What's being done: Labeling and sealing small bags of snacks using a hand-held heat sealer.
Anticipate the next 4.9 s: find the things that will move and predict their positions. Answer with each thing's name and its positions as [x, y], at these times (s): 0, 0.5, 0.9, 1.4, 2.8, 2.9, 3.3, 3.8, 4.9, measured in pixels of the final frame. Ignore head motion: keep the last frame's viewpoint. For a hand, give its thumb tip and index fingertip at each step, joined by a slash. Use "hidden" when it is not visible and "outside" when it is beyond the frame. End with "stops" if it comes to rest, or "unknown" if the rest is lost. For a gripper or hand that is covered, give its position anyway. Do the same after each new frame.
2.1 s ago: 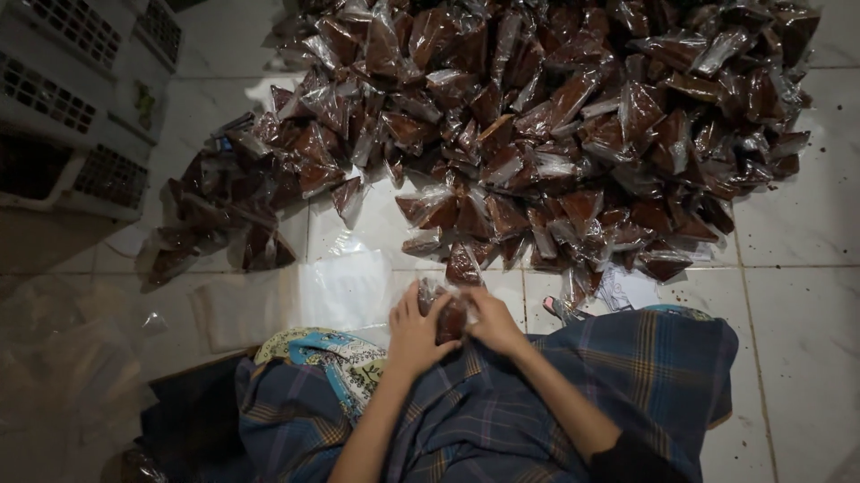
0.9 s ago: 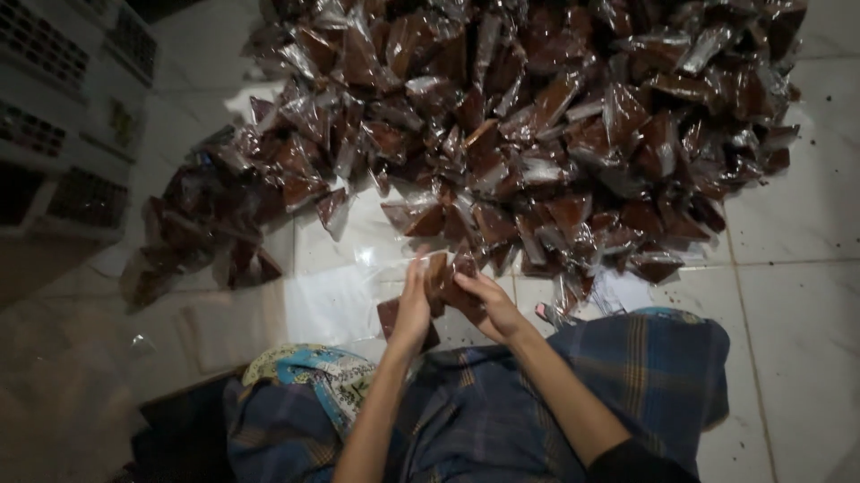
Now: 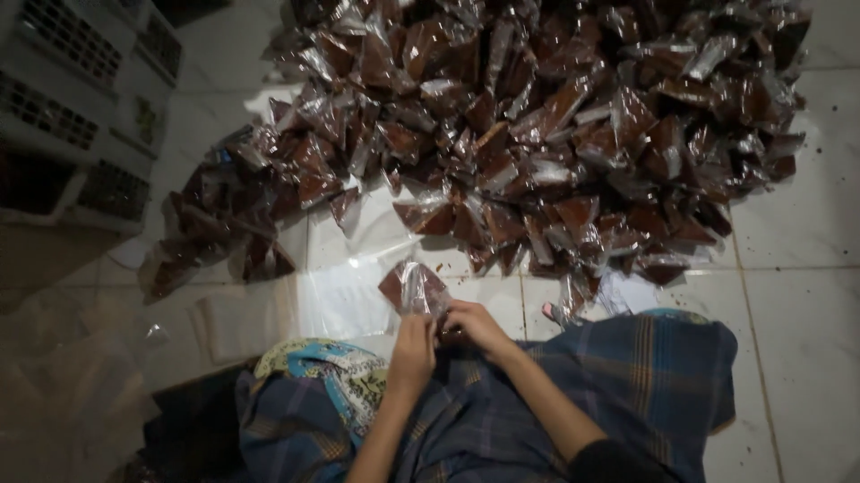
clear bag of brown snacks: [415, 293] [407, 284] [403, 296] [403, 296] [386, 270] [391, 258] [406, 272] [397, 277] [395, 261]
white paper label: hidden hidden hidden hidden hidden hidden hidden [531, 293] [417, 265]
wrapped brown triangular snacks: [427, 216] [427, 216] [432, 208] [473, 266] hidden hidden hidden hidden hidden
left hand: [433, 321]/[431, 316] [454, 311]/[445, 307] [423, 224]/[425, 201] [473, 299]/[458, 278] [417, 322]/[416, 303] [413, 319]/[412, 304] [454, 315]/[447, 283] [522, 304]/[514, 302] [425, 269]/[405, 245]
right hand: [443, 331]/[438, 310] [456, 304]/[449, 298] [461, 239]/[470, 215] [473, 293]/[476, 251] [449, 317]/[441, 310] [473, 322]/[464, 318] [632, 295]/[637, 291] [541, 290]/[534, 279] [434, 301]/[441, 306]

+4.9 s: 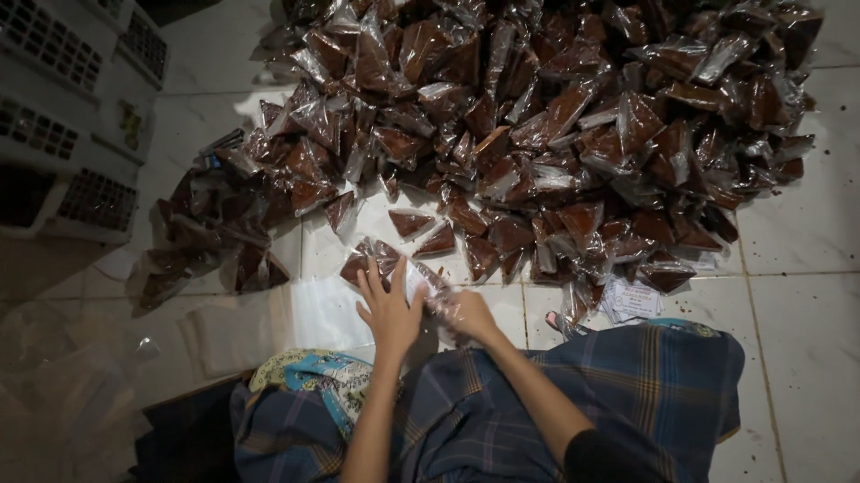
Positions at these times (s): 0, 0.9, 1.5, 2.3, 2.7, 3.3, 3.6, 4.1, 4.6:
clear bag of brown snacks: [392, 278] [382, 273] [382, 273] [400, 278] [420, 294] [491, 338] [510, 340] [491, 366] [505, 356]
white paper label: [415, 280] [399, 282] [399, 282] [411, 277] [445, 298] hidden hidden hidden hidden
wrapped brown triangular snack: [480, 256] [457, 279] [481, 291] hidden hidden hidden hidden hidden hidden
wrapped brown triangular snack: [511, 241] [529, 260] hidden hidden hidden hidden hidden hidden hidden
left hand: [423, 285]/[402, 260] [446, 294]/[435, 271] [464, 298]/[461, 277] [463, 341]/[459, 334] [485, 359]/[481, 318] [484, 351]/[476, 322] [492, 352]/[484, 352] [504, 381]/[493, 380] [505, 348]/[499, 358]
right hand: [433, 316]/[440, 320] [530, 251]/[524, 240] [458, 297]/[491, 262] [464, 324]/[459, 301] [504, 300]/[478, 307] [545, 323]/[538, 300] [540, 326]/[546, 344] [509, 369]/[517, 348] [511, 358]/[509, 361]

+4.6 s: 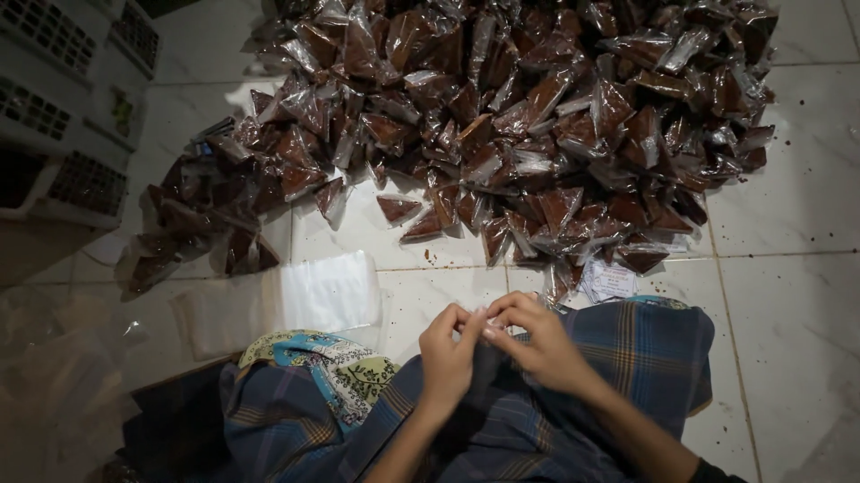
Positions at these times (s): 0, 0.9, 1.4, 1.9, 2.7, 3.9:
clear bag of brown snacks: [484, 329] [488, 325] [462, 326] [450, 317] hidden hidden
small pink stapler-like sealer: hidden [533, 269] [512, 293] [529, 261] hidden [520, 310]
wrapped brown triangular snack: [423, 227] [423, 227] [423, 227] [423, 227] [424, 215] [461, 284]
empty clear plastic bag: hidden hidden hidden hidden [357, 301] [421, 308]
left hand: [482, 318]/[477, 328] [491, 325]/[486, 317] [488, 329]/[485, 319] [444, 325]/[439, 293] [365, 299]/[363, 303] [424, 316]/[413, 304]
right hand: [489, 329]/[488, 333] [529, 252]/[515, 264] [493, 299]/[501, 309] [546, 242]/[517, 267] [398, 247]/[411, 222] [454, 300]/[464, 262]

